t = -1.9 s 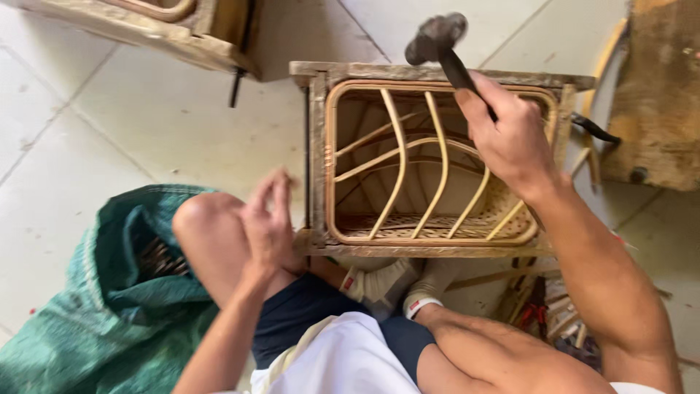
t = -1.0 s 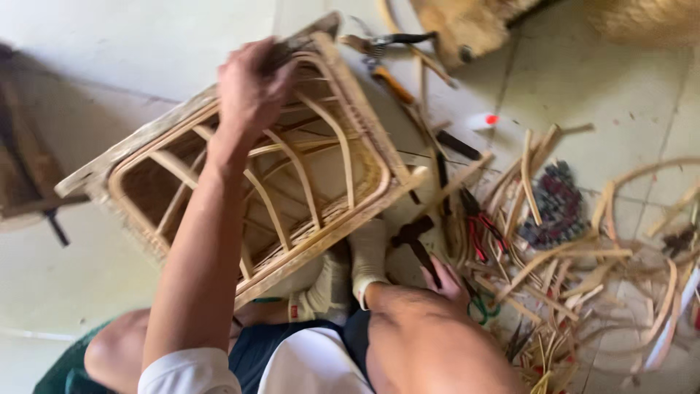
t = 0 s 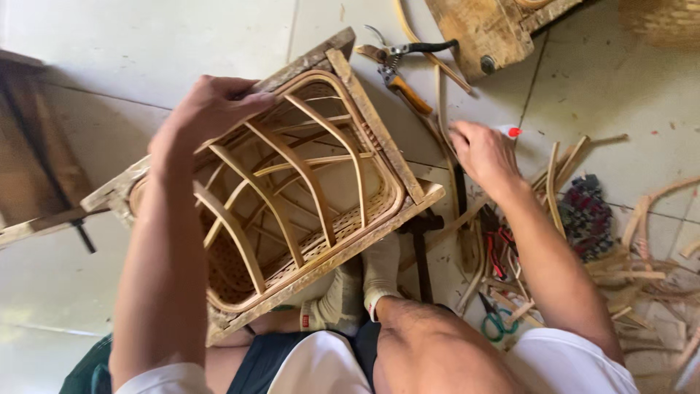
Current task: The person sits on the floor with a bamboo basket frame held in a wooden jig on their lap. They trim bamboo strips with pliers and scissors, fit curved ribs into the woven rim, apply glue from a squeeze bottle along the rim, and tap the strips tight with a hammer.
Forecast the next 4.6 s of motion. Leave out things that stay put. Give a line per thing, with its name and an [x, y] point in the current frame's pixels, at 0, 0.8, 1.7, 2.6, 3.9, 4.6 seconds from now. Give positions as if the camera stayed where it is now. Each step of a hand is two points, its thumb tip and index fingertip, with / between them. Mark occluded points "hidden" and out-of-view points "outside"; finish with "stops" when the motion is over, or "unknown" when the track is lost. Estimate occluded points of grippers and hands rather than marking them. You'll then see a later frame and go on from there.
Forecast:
bamboo basket in wooden jig: [279, 192] [282, 185] [288, 189] [284, 188] [292, 181] [285, 184]
red-handled pliers: [497, 245] [515, 244] [333, 112] [308, 137] [204, 172] [202, 174]
left hand: [270, 101]/[261, 93] [262, 99]/[259, 83] [295, 86]/[295, 59] [261, 81]/[270, 85] [182, 74]/[196, 121] [179, 81]/[192, 121]
right hand: [455, 137]/[455, 127] [517, 252]/[522, 246] [372, 122]/[369, 129] [364, 149]/[365, 147] [297, 158]/[300, 160] [300, 162]/[306, 165]

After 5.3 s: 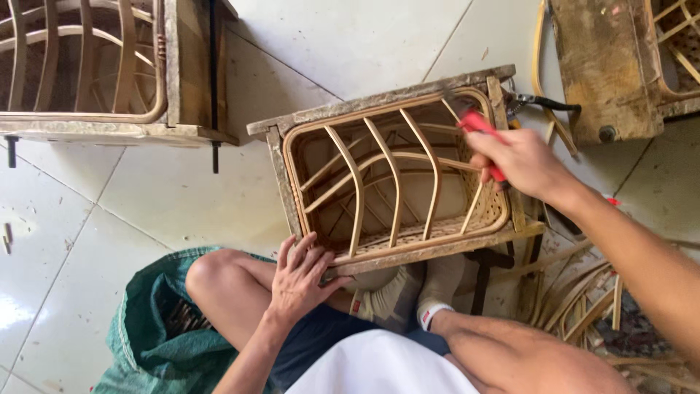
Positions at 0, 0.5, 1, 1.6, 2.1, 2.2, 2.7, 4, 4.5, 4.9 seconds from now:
bamboo basket in wooden jig: [394, 175] [385, 174] [385, 173] [398, 167] [405, 164] [403, 165] [400, 166] [393, 177] [397, 169] [404, 165]
hammer: [481, 285] [481, 285] [481, 285] [481, 285] [481, 285] [481, 285] [547, 306] [550, 147] [453, 114] [410, 111]
red-handled pliers: [479, 134] [576, 313] [540, 272] [550, 283] [537, 283] stops
left hand: [345, 277]/[331, 251] [337, 286]/[358, 261] [342, 285]/[369, 257] [331, 279]/[348, 255] [307, 250]/[297, 226] [312, 248]/[300, 221] [319, 252]/[306, 229] [311, 252]/[301, 229] [314, 245]/[305, 224] [315, 239]/[308, 224]
right hand: [480, 142]/[479, 157] [549, 312]/[560, 311] [516, 282]/[532, 279] [534, 289]/[556, 291] [509, 282]/[524, 277] [487, 283]/[500, 277] [516, 295]/[524, 287] [537, 130]/[529, 135] [438, 102]/[440, 96] [398, 106]/[394, 80]

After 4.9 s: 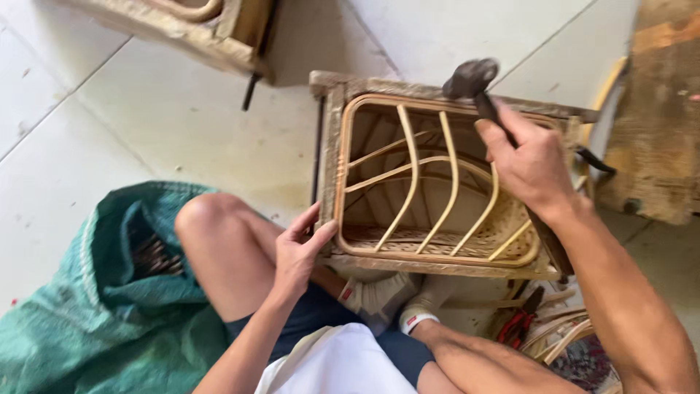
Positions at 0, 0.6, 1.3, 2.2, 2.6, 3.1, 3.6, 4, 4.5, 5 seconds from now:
bamboo basket in wooden jig: [443, 178] [454, 174] [435, 148] [439, 97] [441, 124] [453, 127] [454, 131] [435, 133] [419, 134] [446, 140]
hammer: [509, 142] [382, 154] [578, 137] [566, 187] [520, 263] [550, 269] [542, 300] [479, 325] [470, 310] [470, 310]
left hand: [329, 223]/[322, 203] [287, 210]/[319, 206] [248, 153]/[272, 145] [386, 145]/[355, 104] [369, 132]/[355, 91] [357, 202]/[346, 171] [386, 251]/[386, 221] [376, 248]/[378, 226] [367, 254]/[367, 235] [371, 235]/[366, 211]
right hand: [480, 125]/[482, 96] [372, 163]/[367, 125] [544, 133]/[552, 120] [547, 156]/[553, 168] [500, 245]/[505, 234] [525, 257]/[529, 243] [526, 295]/[534, 288] [461, 307]/[480, 300] [478, 320]/[492, 316] [497, 314]/[518, 316]

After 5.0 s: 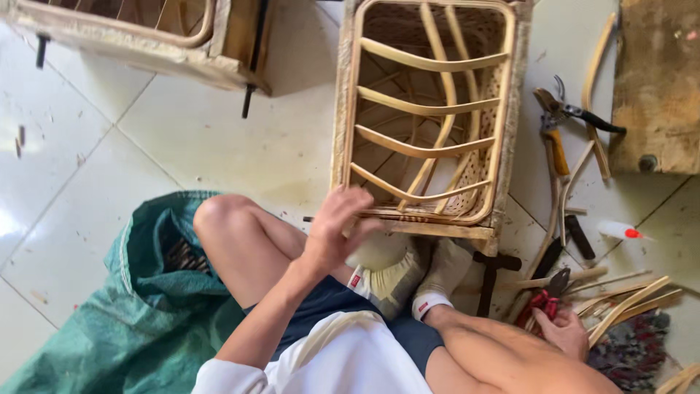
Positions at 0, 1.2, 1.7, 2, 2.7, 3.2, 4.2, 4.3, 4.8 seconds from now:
bamboo basket in wooden jig: [429, 115] [438, 102] [435, 100] [434, 98] [425, 121] [419, 127] [432, 115] [431, 112] [423, 114]
red-handled pliers: [545, 301] [403, 108] [402, 111] [400, 110] [567, 238] [520, 269] [417, 238] [421, 237] [552, 266]
left hand: [369, 216]/[361, 192] [371, 114]/[355, 87] [372, 119]/[356, 92] [370, 116]/[356, 91] [374, 246]/[376, 220] [368, 238]/[385, 215] [329, 216]/[326, 197] [334, 225]/[321, 201] [364, 239]/[392, 218]
right hand: [528, 303]/[554, 305] [426, 129]/[436, 134] [431, 137]/[438, 130] [431, 134]/[442, 136] [554, 264]/[569, 255] [507, 275]/[533, 254] [430, 253]/[423, 221] [432, 253]/[426, 221] [528, 277]/[564, 267]

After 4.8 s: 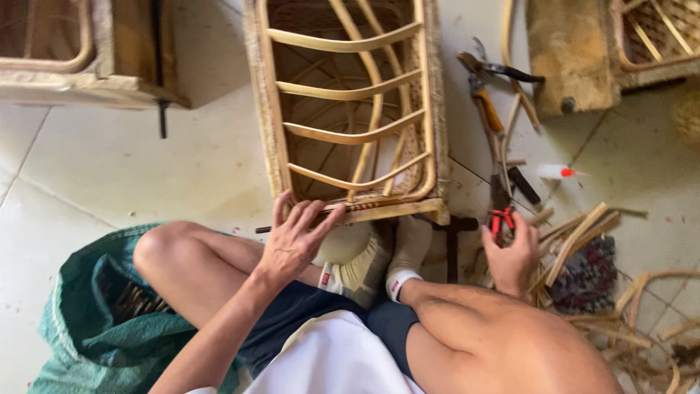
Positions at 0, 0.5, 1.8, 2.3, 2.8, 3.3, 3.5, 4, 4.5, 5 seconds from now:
bamboo basket in wooden jig: [350, 93] [335, 101] [356, 106] [364, 106] [367, 104] [366, 107] [366, 108] [364, 113] [359, 119] [357, 121]
red-handled pliers: [501, 214] [486, 230] stops
white glue bottle with red cap: [556, 172] [556, 172] outside outside outside outside outside outside outside outside
left hand: [321, 231]/[342, 203] [334, 235]/[336, 210] [273, 57]/[217, 25] [273, 35]/[224, 1] [274, 39]/[226, 5] [275, 39]/[228, 4] [275, 42]/[232, 6] [273, 45]/[231, 10] [270, 49]/[234, 9] [267, 51]/[233, 12]
right hand: [484, 229]/[512, 213] [512, 203]/[546, 196] [396, 32]/outside [344, 11]/outside [334, 7]/outside outside outside outside outside outside

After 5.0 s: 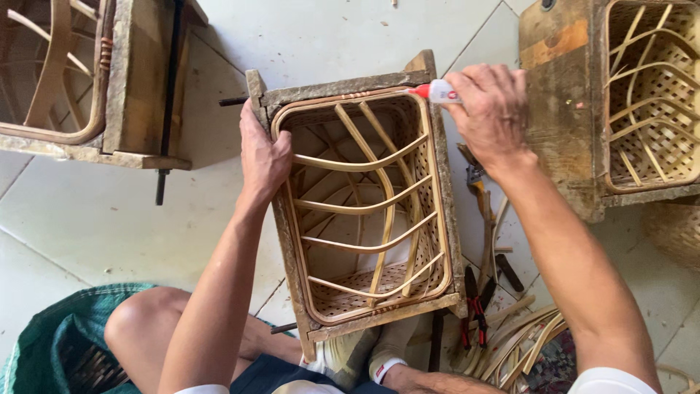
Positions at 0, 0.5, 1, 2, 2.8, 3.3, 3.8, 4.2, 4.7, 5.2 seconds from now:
bamboo basket in wooden jig: [359, 206] [354, 205] [349, 203] [348, 199] [346, 194] [347, 192] [344, 189] [344, 190] [358, 202] [357, 197]
white glue bottle with red cap: [441, 92] [458, 115] [444, 162] [446, 188] [454, 251] [456, 269] [457, 287] [460, 318] [470, 308] [466, 300]
left hand: [280, 133]/[253, 95] [278, 132]/[252, 95] [278, 132]/[259, 102] [278, 129]/[258, 97] [277, 127]/[257, 95] [282, 123]/[262, 90] [277, 123]/[259, 90] [276, 123]/[263, 103] [299, 292]/[281, 258] [322, 334]/[293, 296]
right hand: [440, 99]/[451, 83] [447, 132]/[462, 119] [448, 163]/[443, 174] [450, 187]/[444, 199] [458, 251]/[450, 256] [461, 271]/[453, 275] [462, 288]/[456, 296] [463, 319]/[455, 322] [470, 321]/[477, 297] [475, 310]/[475, 290]

